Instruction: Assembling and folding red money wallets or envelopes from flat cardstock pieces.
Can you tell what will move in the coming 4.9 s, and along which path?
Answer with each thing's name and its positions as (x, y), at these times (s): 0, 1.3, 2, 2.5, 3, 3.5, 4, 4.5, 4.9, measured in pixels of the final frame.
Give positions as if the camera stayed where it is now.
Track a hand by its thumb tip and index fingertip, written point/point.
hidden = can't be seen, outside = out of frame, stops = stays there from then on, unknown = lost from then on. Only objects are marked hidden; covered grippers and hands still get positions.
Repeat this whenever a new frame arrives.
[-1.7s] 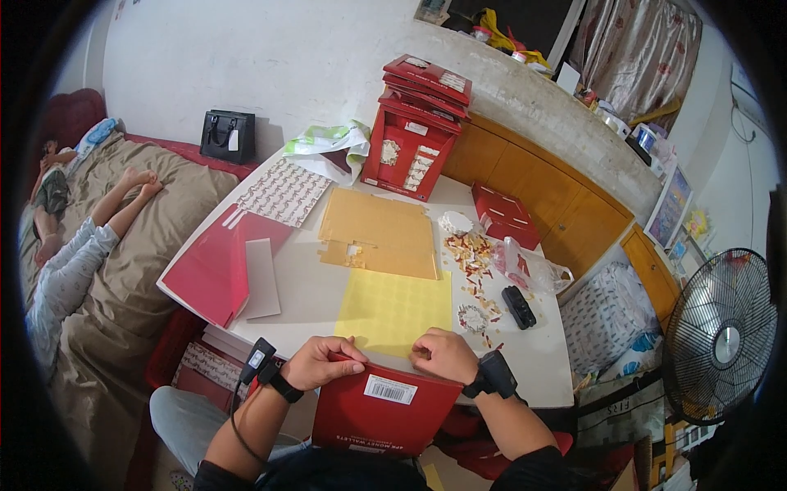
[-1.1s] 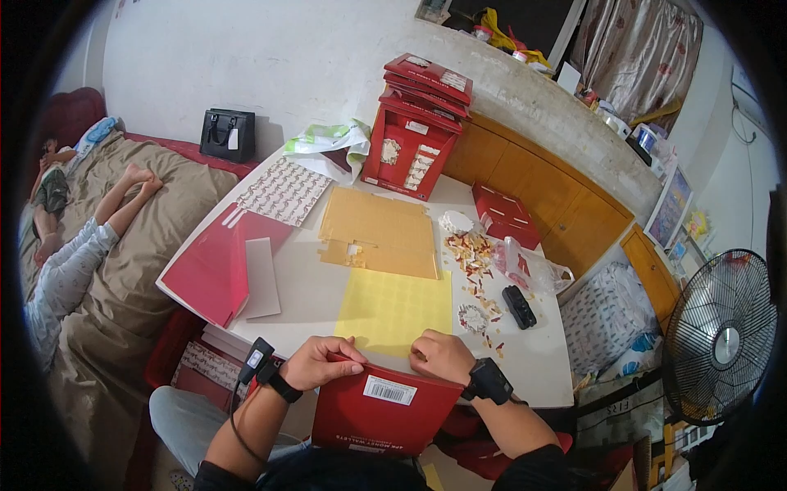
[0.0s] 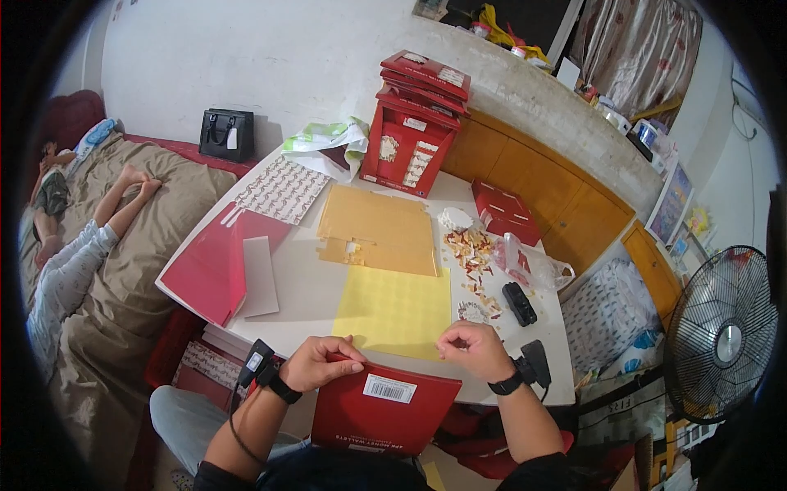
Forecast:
red cardboard money wallet package with windows: (384, 408) (372, 421) (372, 422) (373, 424) (384, 425) (393, 423) (395, 434) (409, 434) (404, 435)
left hand: (359, 368)/(359, 364) (351, 392)/(358, 389) (352, 393)/(356, 390) (353, 398)/(359, 394) (336, 410)/(340, 405) (338, 392)/(343, 379) (363, 414)/(371, 400) (383, 404)/(374, 385) (375, 379)/(360, 380)
right hand: (441, 347)/(442, 345) (422, 407)/(414, 396) (421, 412)/(411, 404) (409, 406)/(405, 396) (437, 421)/(434, 402) (430, 420)/(431, 406) (429, 433)/(434, 421) (448, 412)/(439, 391) (442, 421)/(438, 398)

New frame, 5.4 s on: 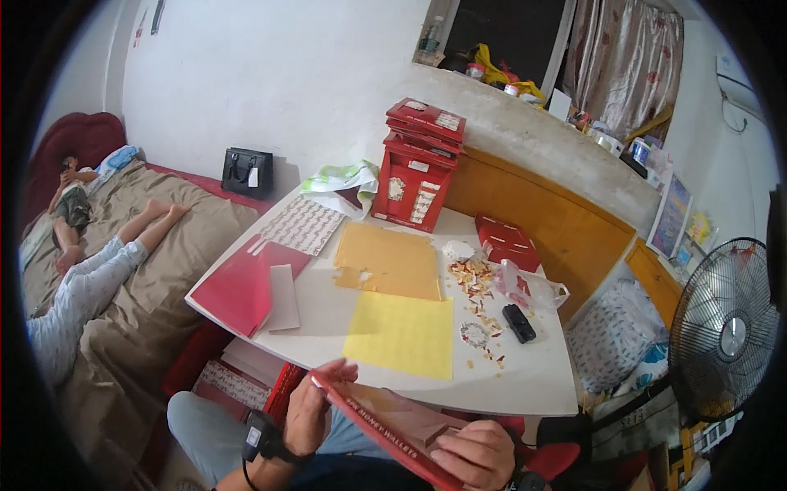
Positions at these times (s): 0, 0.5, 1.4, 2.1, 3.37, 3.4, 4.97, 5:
red cardboard money wallet package with windows: (396, 427) (399, 382) (388, 366) (388, 366) (391, 364) (391, 364) (396, 359) (397, 359)
left hand: (324, 389)/(341, 363) (312, 382)/(332, 361) (377, 385)/(378, 348) (379, 386)/(382, 340) (367, 367)/(374, 350) (368, 366)/(373, 350) (368, 356)/(378, 329) (369, 355)/(379, 328)
right hand: (448, 476)/(439, 455) (400, 448)/(382, 434) (432, 351)/(430, 351) (425, 355)/(418, 342) (392, 371)/(392, 355) (392, 370)/(391, 354) (396, 364)/(390, 329) (398, 364)/(391, 330)

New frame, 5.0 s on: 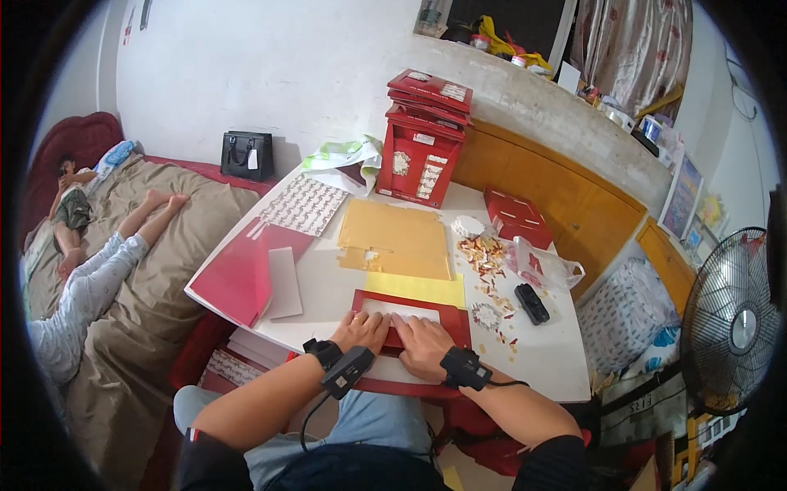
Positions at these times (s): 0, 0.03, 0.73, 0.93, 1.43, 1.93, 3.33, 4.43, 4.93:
red cardboard money wallet package with windows: (406, 342) (408, 343) (411, 356) stops
left hand: (377, 340)/(387, 311) (378, 339)/(388, 310) (384, 353)/(398, 338) (388, 353)/(402, 340) (391, 358)/(404, 344) (399, 379)/(408, 351) (393, 369)/(393, 348) (382, 367)/(388, 337) (381, 379)/(388, 339)
right hand: (407, 348)/(400, 312) (408, 349)/(400, 312) (409, 332)/(409, 327) (412, 338)/(417, 336) (415, 344)/(413, 344) (409, 347)/(408, 342) (412, 375)/(404, 335) (406, 379)/(402, 333) (405, 372)/(403, 333)

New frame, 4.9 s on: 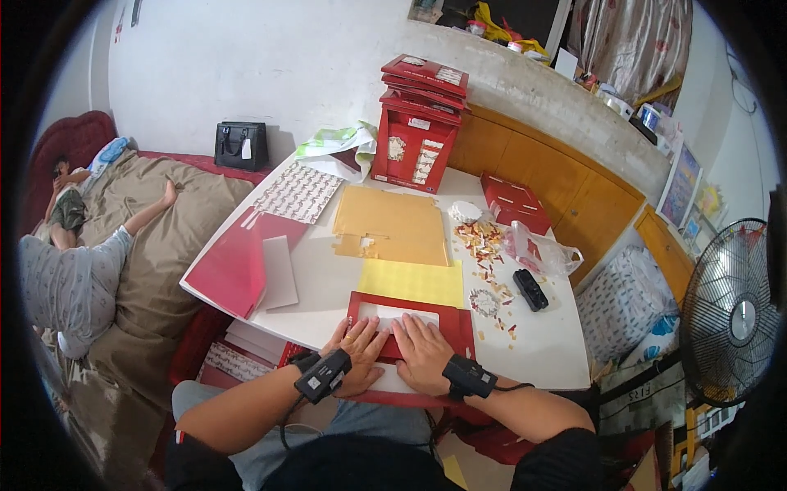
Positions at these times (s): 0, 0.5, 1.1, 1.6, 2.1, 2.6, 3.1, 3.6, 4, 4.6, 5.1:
red cardboard money wallet package with windows: (406, 349) (410, 344) (408, 345) (411, 346) (411, 345) (409, 345) (410, 332) (409, 335) (410, 334) (398, 335) (403, 338)
left hand: (378, 369)/(384, 328) (384, 347)/(389, 321) (383, 368)/(383, 324) (393, 377)/(382, 326) (385, 374)/(380, 325) (373, 357)/(384, 322) (374, 340)/(389, 314) (375, 350)/(379, 312) (379, 350)/(385, 310) (269, 263)/(228, 254) (289, 276)/(272, 255)
right hand: (402, 361)/(399, 322) (416, 344)/(406, 317) (405, 364)/(409, 322) (390, 371)/(395, 324) (404, 365)/(416, 319) (432, 362)/(417, 321) (413, 338)/(401, 304) (389, 350)/(398, 302) (395, 348)/(405, 302) (364, 327)/(372, 302) (350, 339)/(355, 314)

